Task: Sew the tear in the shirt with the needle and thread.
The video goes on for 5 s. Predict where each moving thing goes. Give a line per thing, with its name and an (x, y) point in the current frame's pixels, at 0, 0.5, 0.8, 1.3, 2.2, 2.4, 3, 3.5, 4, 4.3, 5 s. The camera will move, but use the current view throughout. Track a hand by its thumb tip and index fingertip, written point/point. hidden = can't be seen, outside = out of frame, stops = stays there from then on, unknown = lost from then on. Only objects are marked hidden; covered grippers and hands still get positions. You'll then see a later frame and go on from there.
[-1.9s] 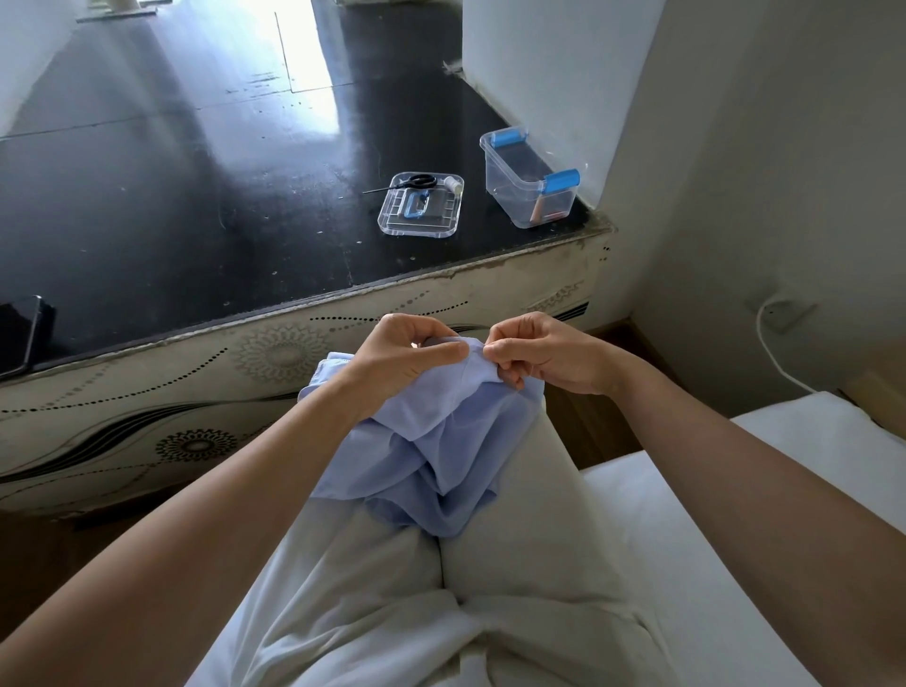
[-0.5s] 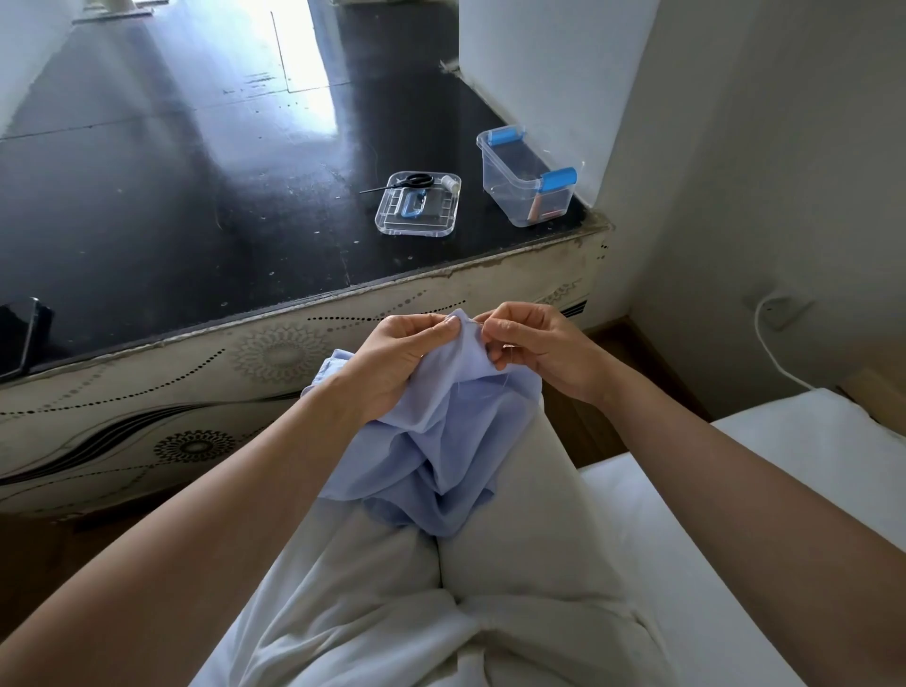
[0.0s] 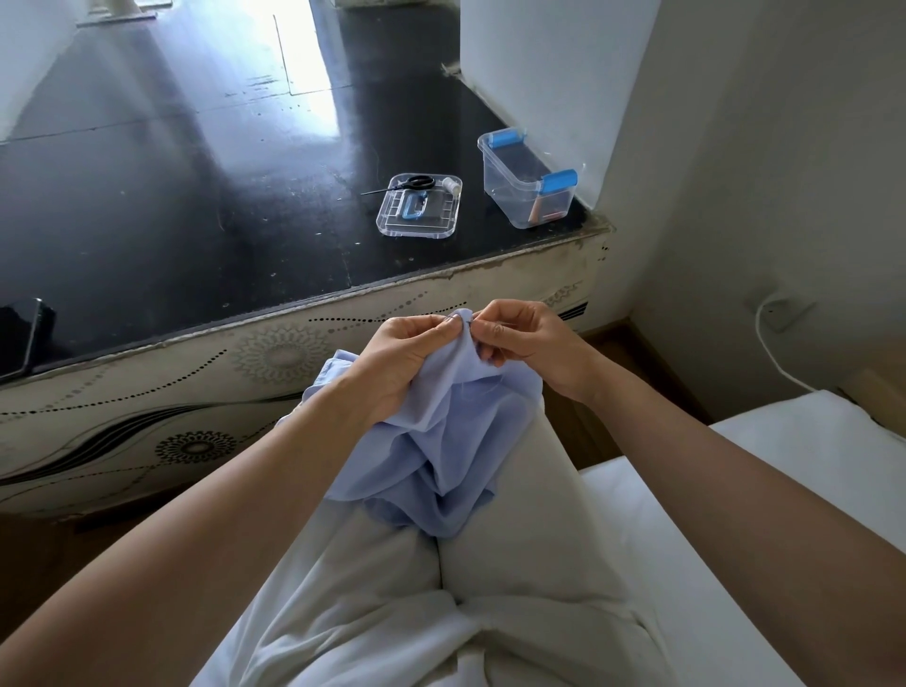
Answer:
sewing needle with thread: (469, 320) (459, 321) (451, 326) (453, 327) (457, 304) (439, 316) (443, 355) (458, 289) (478, 326) (486, 326) (478, 332)
left hand: (459, 320)/(470, 337) (465, 318)/(467, 328) (461, 325)/(466, 336) (466, 337)/(468, 343) (437, 303)/(442, 304) (447, 304)/(452, 304) (442, 318)/(446, 319) (454, 339)/(459, 337) (431, 344)/(424, 344) (424, 344)/(416, 340) (439, 341)/(437, 342)
right hand: (475, 325)/(469, 338) (458, 320)/(457, 314) (454, 323)/(452, 318) (460, 321)/(456, 324) (461, 314)/(468, 320) (439, 315)/(457, 316) (446, 361)/(446, 358) (470, 300)/(458, 324) (479, 323)/(484, 351) (488, 317)/(495, 348) (482, 331)/(495, 360)

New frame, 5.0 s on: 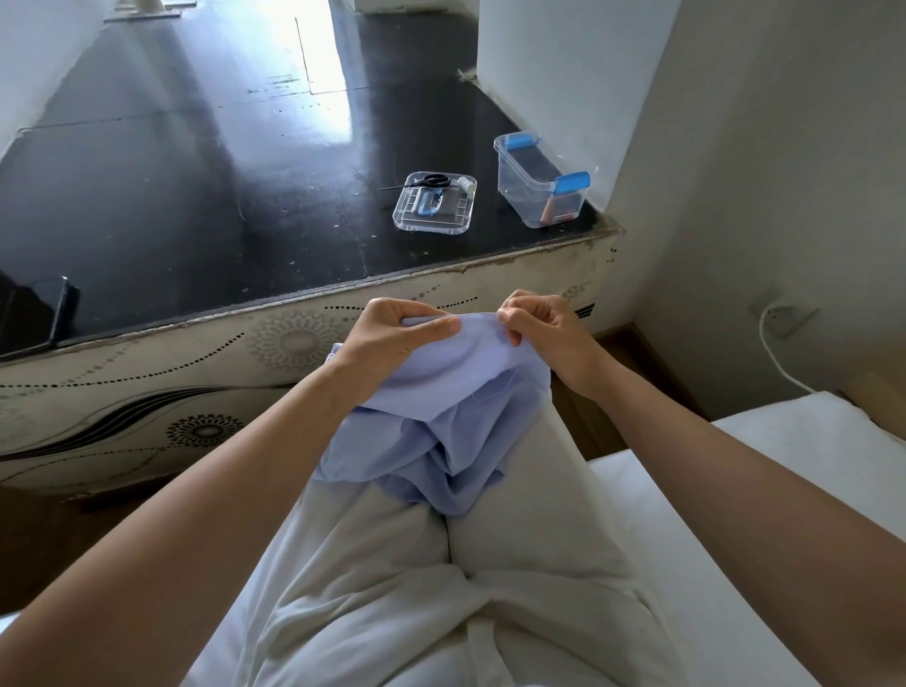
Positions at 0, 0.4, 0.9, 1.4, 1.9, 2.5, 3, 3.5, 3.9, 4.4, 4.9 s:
sewing needle with thread: (497, 314) (499, 319) (498, 321) (491, 321) (493, 312) (484, 308) (485, 308) (485, 297) (475, 303) (470, 297) (492, 299)
left hand: (459, 321)/(457, 323) (467, 322)/(464, 323) (467, 322)/(466, 324) (469, 322)/(468, 326) (466, 316)/(467, 319) (479, 317)/(483, 322) (483, 311)/(487, 319) (479, 302)/(480, 309) (483, 307)/(480, 315) (468, 299)/(465, 311) (458, 286)/(450, 295)
right hand: (501, 313)/(511, 342) (500, 317)/(515, 348) (499, 317)/(514, 347) (495, 323)/(512, 351) (499, 311)/(514, 342) (485, 302)/(486, 337) (494, 306)/(484, 329) (494, 292)/(494, 289) (479, 303)/(481, 302) (473, 302)/(474, 308) (495, 314)/(489, 319)

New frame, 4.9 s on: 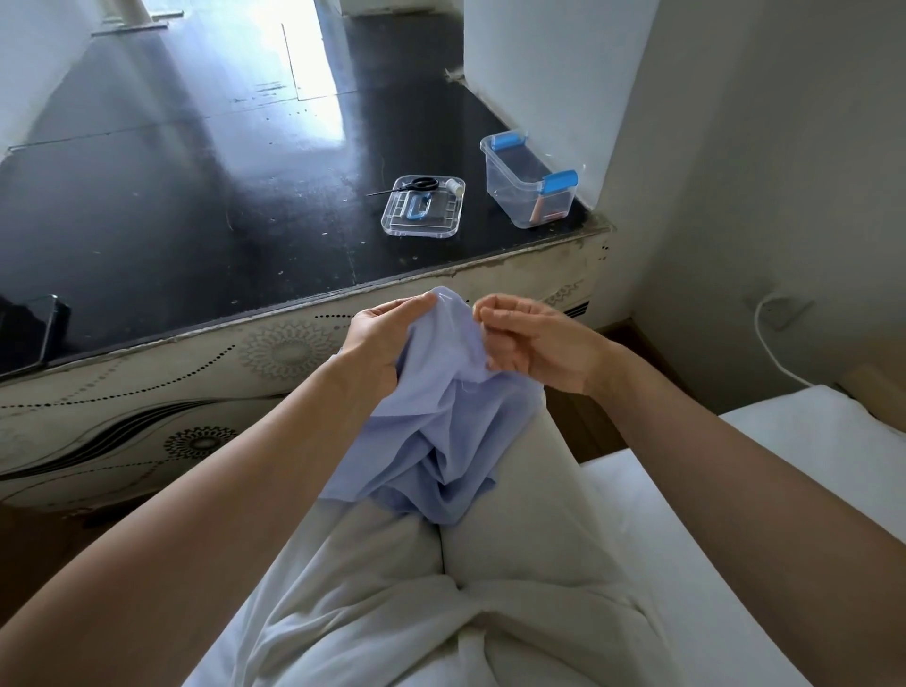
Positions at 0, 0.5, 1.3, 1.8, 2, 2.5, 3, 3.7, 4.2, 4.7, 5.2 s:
sewing needle with thread: (474, 307) (447, 320) (471, 298) (467, 324) (470, 325) (474, 325) (471, 326) (477, 320) (476, 312) (471, 311) (463, 311)
left hand: (441, 294)/(433, 304) (441, 297)/(434, 310) (447, 311)/(445, 313) (434, 328)/(435, 330) (434, 327)/(436, 327) (436, 325)/(437, 325) (441, 319)/(440, 330) (438, 315)/(445, 322) (442, 311)/(457, 324) (445, 309)/(461, 318) (451, 311)/(462, 322)
right hand: (478, 322)/(472, 328) (444, 322)/(452, 327) (476, 297)/(473, 302) (464, 328)/(480, 337) (471, 324)/(481, 334) (472, 322)/(479, 335) (466, 327)/(480, 334) (478, 321)/(485, 331) (481, 317)/(484, 322) (473, 316)/(477, 324) (470, 311)/(462, 327)

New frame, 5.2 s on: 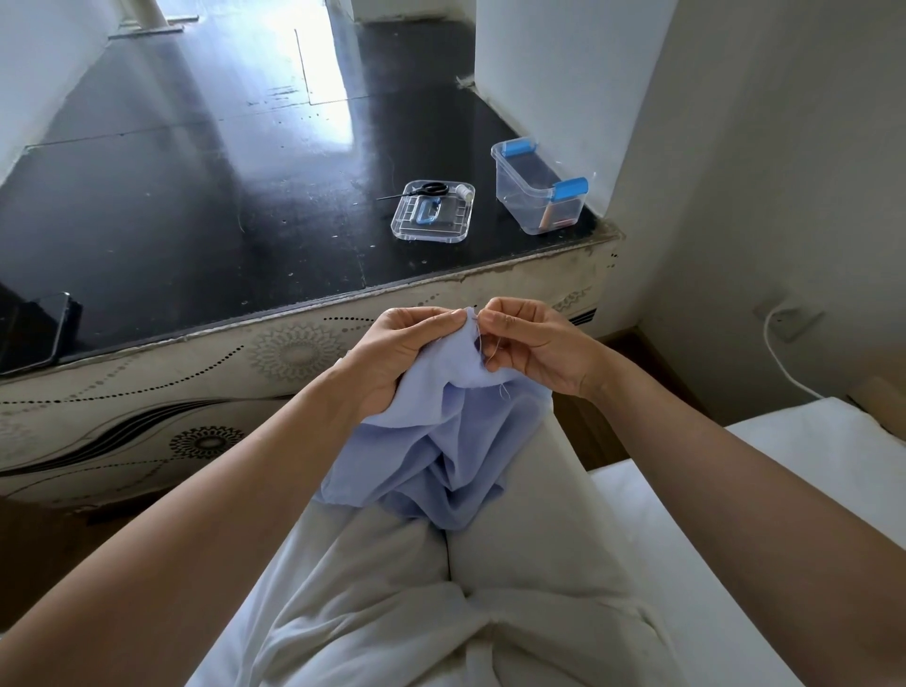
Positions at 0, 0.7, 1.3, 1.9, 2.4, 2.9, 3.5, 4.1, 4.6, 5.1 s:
sewing needle with thread: (476, 316) (471, 315) (453, 313) (475, 310) (447, 335) (481, 301) (476, 316) (481, 329) (480, 330) (482, 321)
left hand: (464, 316)/(475, 327) (464, 312)/(468, 328) (458, 322)/(456, 332) (435, 300)/(437, 310) (443, 301)/(444, 311) (449, 297)/(450, 307) (452, 313)/(453, 327) (448, 323)/(449, 326) (455, 326)/(454, 329) (453, 320)/(461, 323)
right hand: (483, 316)/(475, 332) (477, 310)/(472, 296) (455, 300)/(454, 303) (474, 323)/(481, 328) (446, 338)/(450, 340) (494, 307)/(482, 304) (475, 314)/(482, 335) (481, 326)/(490, 347) (480, 329)/(493, 348) (485, 320)/(496, 342)

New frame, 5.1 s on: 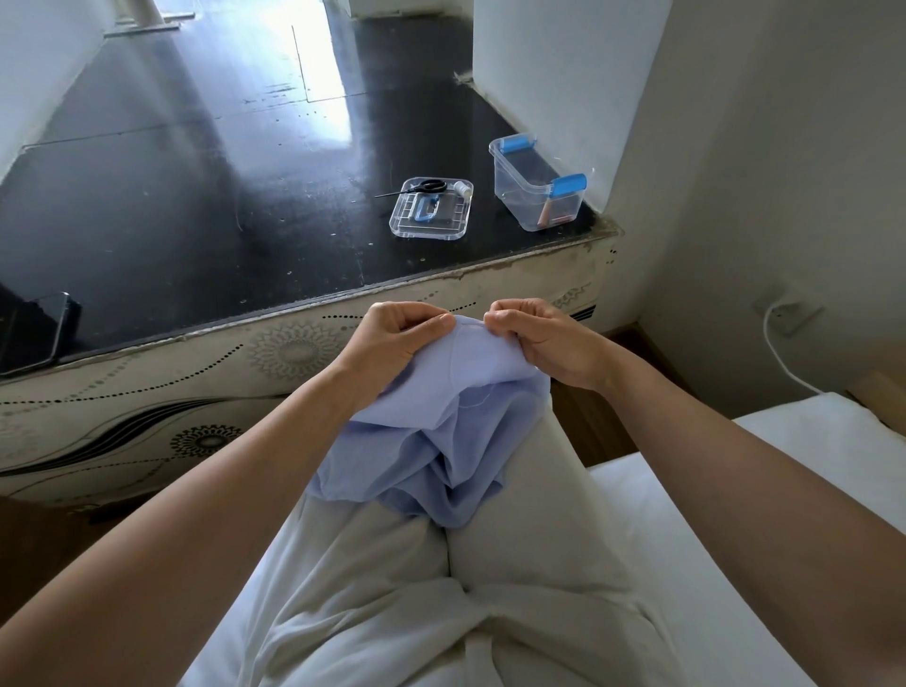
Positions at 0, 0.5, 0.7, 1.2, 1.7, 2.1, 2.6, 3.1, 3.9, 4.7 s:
sewing needle with thread: (480, 319) (478, 318) (478, 320) (472, 322) (474, 314) (466, 312) (458, 308) (482, 362) (445, 344) (499, 290)
left hand: (450, 318)/(459, 321) (454, 314)/(469, 320) (456, 318)/(471, 325) (470, 329)/(480, 339) (468, 319)/(476, 327) (476, 313)/(473, 331) (450, 312)/(445, 332) (433, 296)/(434, 307) (434, 297)/(440, 303) (439, 301)/(446, 309)
right hand: (482, 317)/(494, 340) (480, 316)/(488, 338) (482, 317)/(482, 338) (479, 323)/(480, 341) (482, 318)/(474, 329) (464, 305)/(468, 298) (465, 303)/(461, 305) (496, 380)/(485, 390) (443, 343)/(450, 346) (513, 288)/(500, 302)

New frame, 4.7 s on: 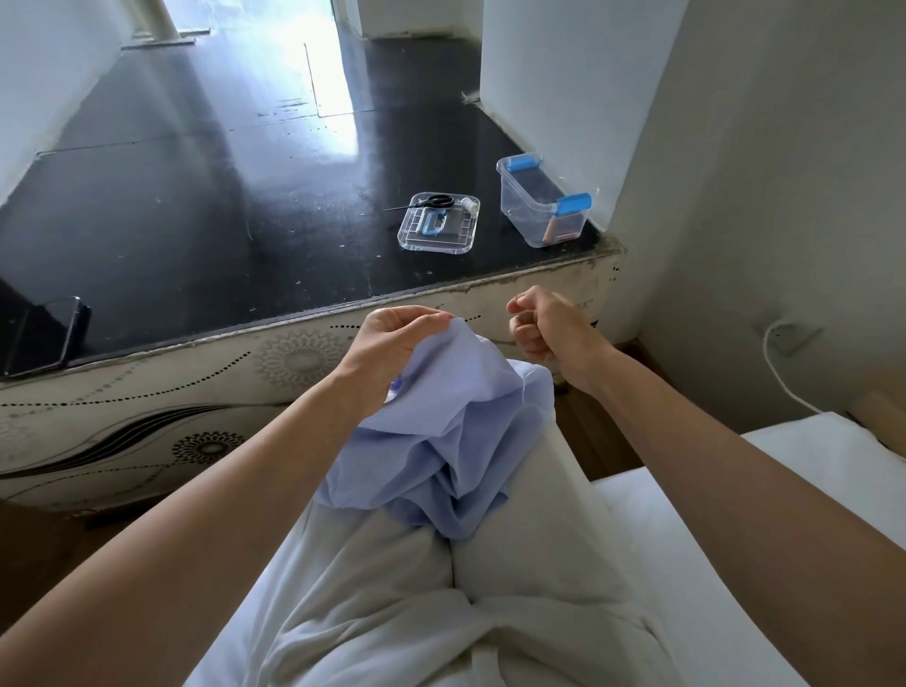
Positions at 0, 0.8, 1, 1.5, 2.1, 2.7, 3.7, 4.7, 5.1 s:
sewing needle with thread: (508, 305) (474, 325) (472, 327) (494, 298) (476, 327) (484, 329) (485, 326) (481, 321) (478, 328)
left hand: (451, 314)/(458, 321) (454, 321)/(456, 327) (451, 329)/(455, 328) (452, 322)/(459, 326) (449, 330)/(451, 339) (447, 329)/(450, 340) (449, 329)/(466, 334) (467, 325)/(479, 336) (475, 332)/(478, 350)
right hand: (522, 303)/(509, 316) (481, 326)/(476, 325) (476, 328)/(479, 335) (485, 297)/(502, 317) (485, 320)/(485, 338) (488, 324)/(489, 339) (494, 326)/(489, 341) (487, 318)/(480, 338) (488, 326)/(477, 343)

